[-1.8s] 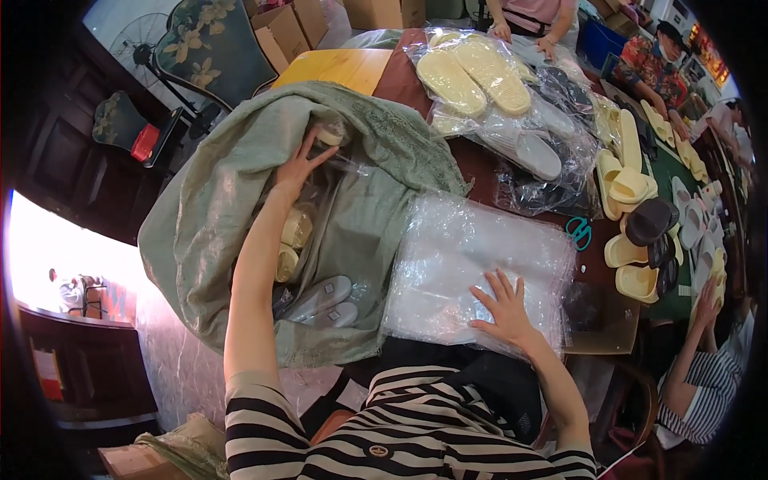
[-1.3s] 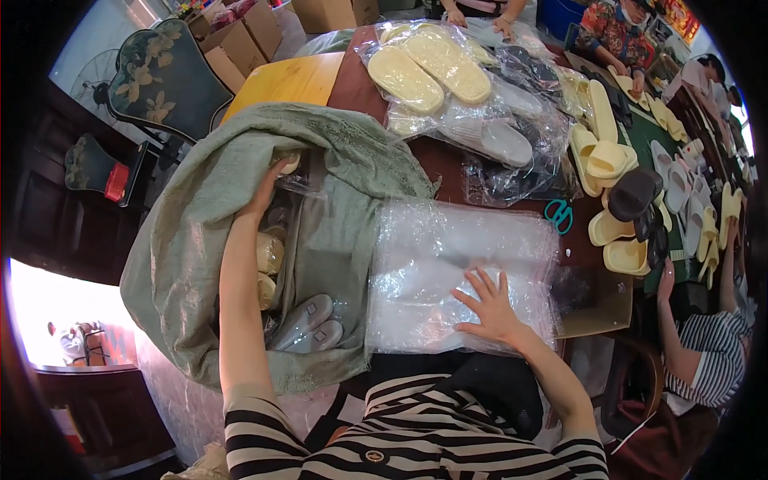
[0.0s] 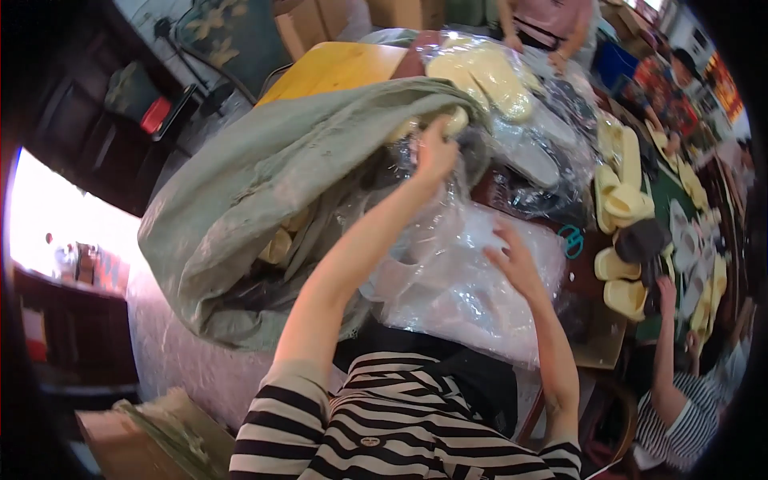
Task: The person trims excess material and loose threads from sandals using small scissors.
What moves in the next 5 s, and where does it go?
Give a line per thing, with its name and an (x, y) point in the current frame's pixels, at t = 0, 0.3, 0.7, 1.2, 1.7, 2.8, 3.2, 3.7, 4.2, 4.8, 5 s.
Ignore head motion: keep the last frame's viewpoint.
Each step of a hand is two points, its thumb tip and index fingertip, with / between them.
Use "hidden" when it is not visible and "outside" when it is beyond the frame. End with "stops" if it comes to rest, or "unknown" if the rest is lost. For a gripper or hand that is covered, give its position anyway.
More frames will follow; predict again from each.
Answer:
green woven sack: (288, 204) (281, 208) (275, 216) (238, 210) (261, 181) (329, 190) (277, 223) (267, 226) (276, 212) (312, 160) (320, 171)
black slide sandal: hidden hidden hidden hidden hidden hidden hidden (283, 255) (288, 248) (380, 137) (392, 132)
black slide sandal: hidden hidden hidden hidden hidden hidden hidden (276, 292) (268, 279) (358, 189) (372, 187)
bagged pair of grey sandals: (402, 246) (401, 261) (397, 250) (381, 242) (374, 197) (474, 170) (499, 164) stops
bagged pair of black sandals: (470, 150) (445, 165) (415, 183) (372, 169) (332, 76) (552, 108) stops
bagged pair of yellow sandals: (438, 125) (443, 149) (426, 152) (426, 152) hidden hidden (375, 191) (360, 191) (369, 185) hidden hidden
left hand: (447, 140)/(443, 111) (476, 167)/(473, 146) (252, 240)/(263, 204) (121, 111)/(136, 95) outside (545, 162)/(561, 163) (227, 232)/(250, 196) (203, 225)/(170, 177) (162, 245)/(171, 239) (225, 99)/(245, 99) (228, 118)/(240, 112)
right hand: (483, 257)/(493, 218) (440, 204)/(471, 153) (447, 185)/(455, 162) (405, 163)/(396, 157) (433, 37)/(426, 35) (466, 154)/(477, 119) (402, 125)/(390, 116) (297, 111)/(302, 113) (358, 126)/(349, 120) (455, 74)/(460, 76) (461, 83)/(468, 77)

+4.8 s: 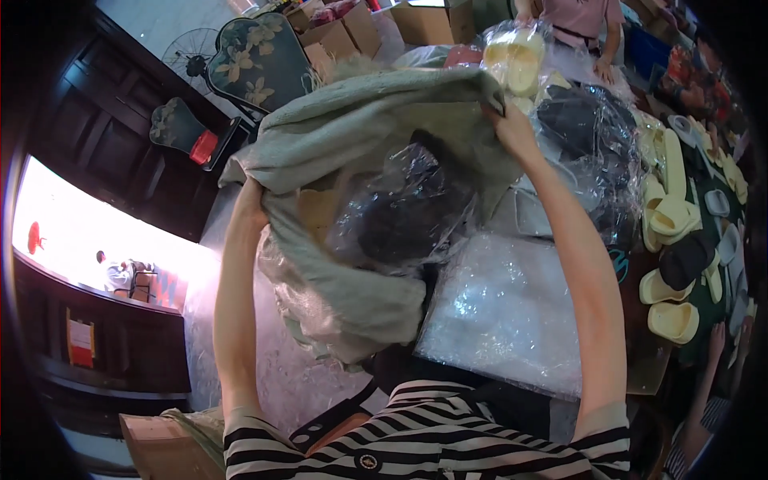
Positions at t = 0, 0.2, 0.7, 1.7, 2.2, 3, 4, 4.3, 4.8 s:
green woven sack: (354, 204) (363, 214) (349, 176) (354, 243) stops
black slide sandal: (420, 174) (431, 169) (441, 185) (424, 176) (428, 182) (538, 284) stops
black slide sandal: (402, 228) (415, 224) (406, 249) (394, 235) (399, 222) (511, 302) (503, 321) stops
left hand: (263, 152)/(284, 149) (269, 170)/(281, 161) (250, 170)/(270, 166) (291, 222)/(286, 208) (336, 197)/(342, 195) (450, 287)/(458, 286) (456, 317)/(449, 283) (443, 306)/(444, 284) (433, 307)/(437, 286)
right hand: (485, 104)/(491, 104) (493, 112)/(499, 104) (377, 50)/(396, 41) (511, 283)/(507, 259) (509, 315)/(517, 288) (504, 316)/(510, 296) (594, 311)/(590, 302) (579, 299)/(580, 301) (584, 293)/(577, 292)

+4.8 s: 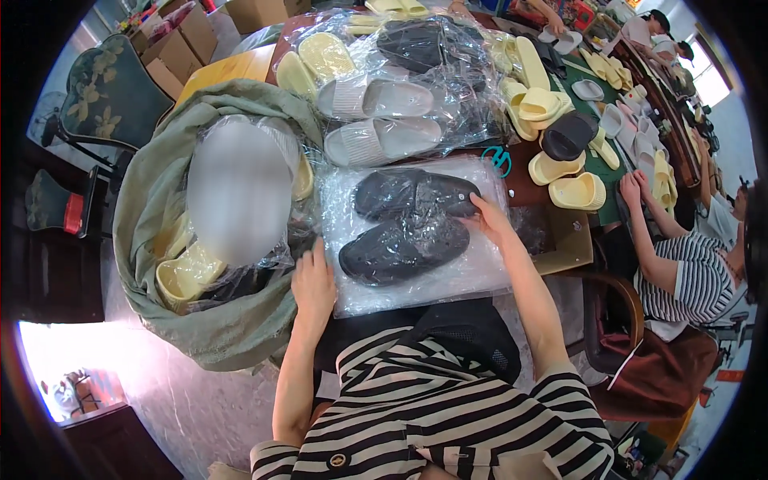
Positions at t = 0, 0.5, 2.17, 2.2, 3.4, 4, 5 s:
black slide sandal: (416, 194) (419, 196) (583, 171) (584, 169) (417, 202) stops
black slide sandal: (403, 248) (410, 247) (559, 214) (559, 212) (424, 255) stops
small teal scissors: (497, 158) (497, 158) (497, 158) (497, 158) (495, 156) (520, 166) (451, 223)
left hand: (325, 265)/(320, 242) (365, 226)/(356, 199) (380, 239)/(370, 208) (381, 240)/(372, 209) (417, 250)/(386, 205) unknown
right hand: (471, 193)/(463, 196) (476, 219)/(479, 188) (606, 232)/(630, 207) (611, 230)/(635, 205) (498, 157)/(498, 154) (517, 161)/(517, 157) (455, 236)/(457, 208)

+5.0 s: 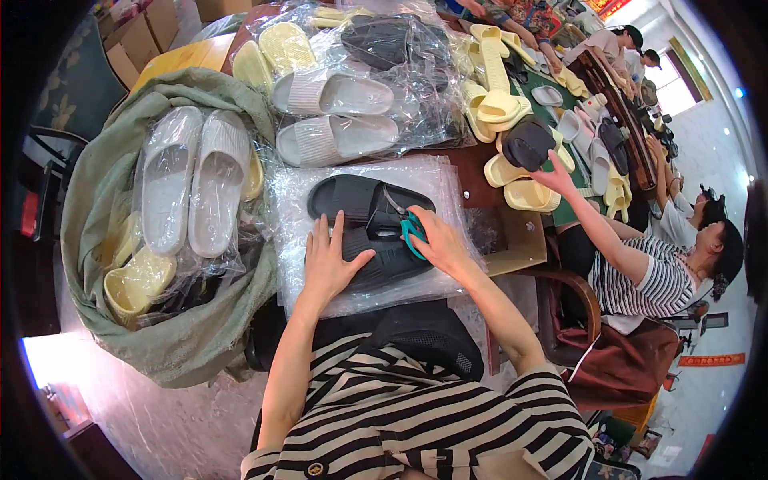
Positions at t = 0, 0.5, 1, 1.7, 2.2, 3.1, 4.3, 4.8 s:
small teal scissors: (408, 226) (458, 183) (459, 165) (466, 161) stops
right hand: (410, 238)/(413, 210) (460, 187)/(462, 170) (466, 162)/(458, 151) (417, 212)/(418, 210) (419, 211)/(420, 208) (466, 190)/(471, 190) (517, 232)/(510, 226) (424, 193)/(413, 196)

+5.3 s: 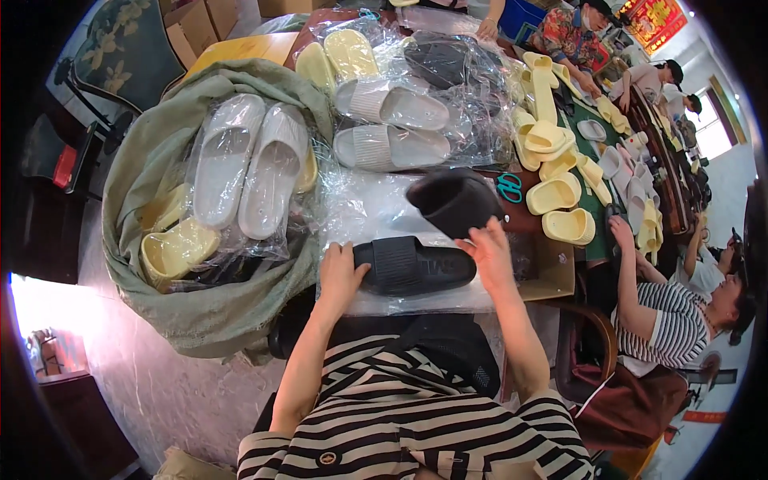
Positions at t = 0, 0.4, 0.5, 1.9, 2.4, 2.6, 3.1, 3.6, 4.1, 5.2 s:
black slide sandal: (456, 202) (507, 270) (497, 291) (503, 262) (590, 192) (589, 186) stops
black slide sandal: (410, 266) (420, 255) (420, 249) (465, 232) (581, 189) stops
pair of light grey sandals: (250, 167) (250, 167) (250, 167) (250, 167) (250, 167) (250, 167) (250, 167) (250, 167) (250, 157) (385, 207)
left hand: (363, 266)/(350, 244) (362, 231)/(364, 224) (353, 220)/(360, 215) (379, 201)/(393, 199) (354, 263)/(342, 234) (355, 269)/(343, 238) (359, 270)/(345, 243) (270, 238)/(266, 224) (240, 167)/(241, 158) (392, 330)/(400, 314)
right hand: (475, 229)/(473, 215) (530, 267)/(528, 275) (513, 292)/(529, 295) (532, 285)/(523, 259) (581, 200)/(592, 206) (539, 193)/(558, 181) (407, 248)/(397, 221) unknown

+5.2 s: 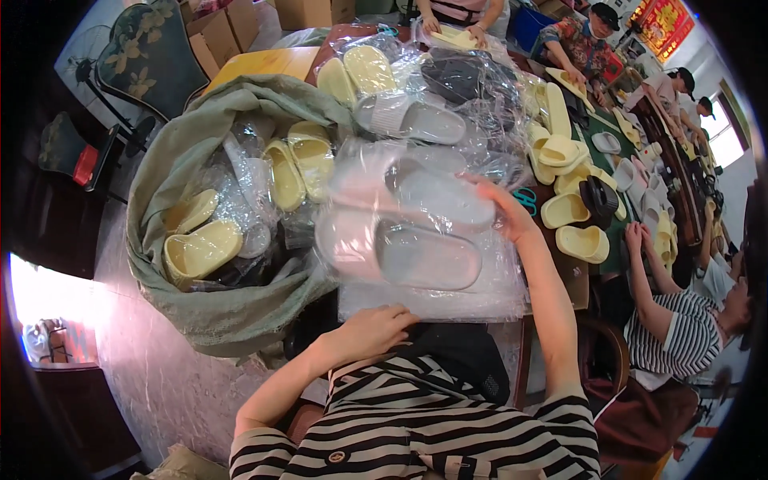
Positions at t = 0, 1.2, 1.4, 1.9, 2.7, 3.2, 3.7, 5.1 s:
pair of light grey sandals: (406, 218) (417, 245) (417, 245) (417, 245) (430, 246) (432, 247) (579, 248) (427, 238)
left hand: (407, 336)/(416, 321) (372, 237)/(362, 211) stops
right hand: (480, 189)/(464, 173) (499, 238)/(500, 227) (491, 242)/(492, 236) (468, 248)/(477, 233) (476, 258)/(474, 242) (484, 252)/(483, 243) (609, 282)/(612, 274) (523, 214)/(519, 192)

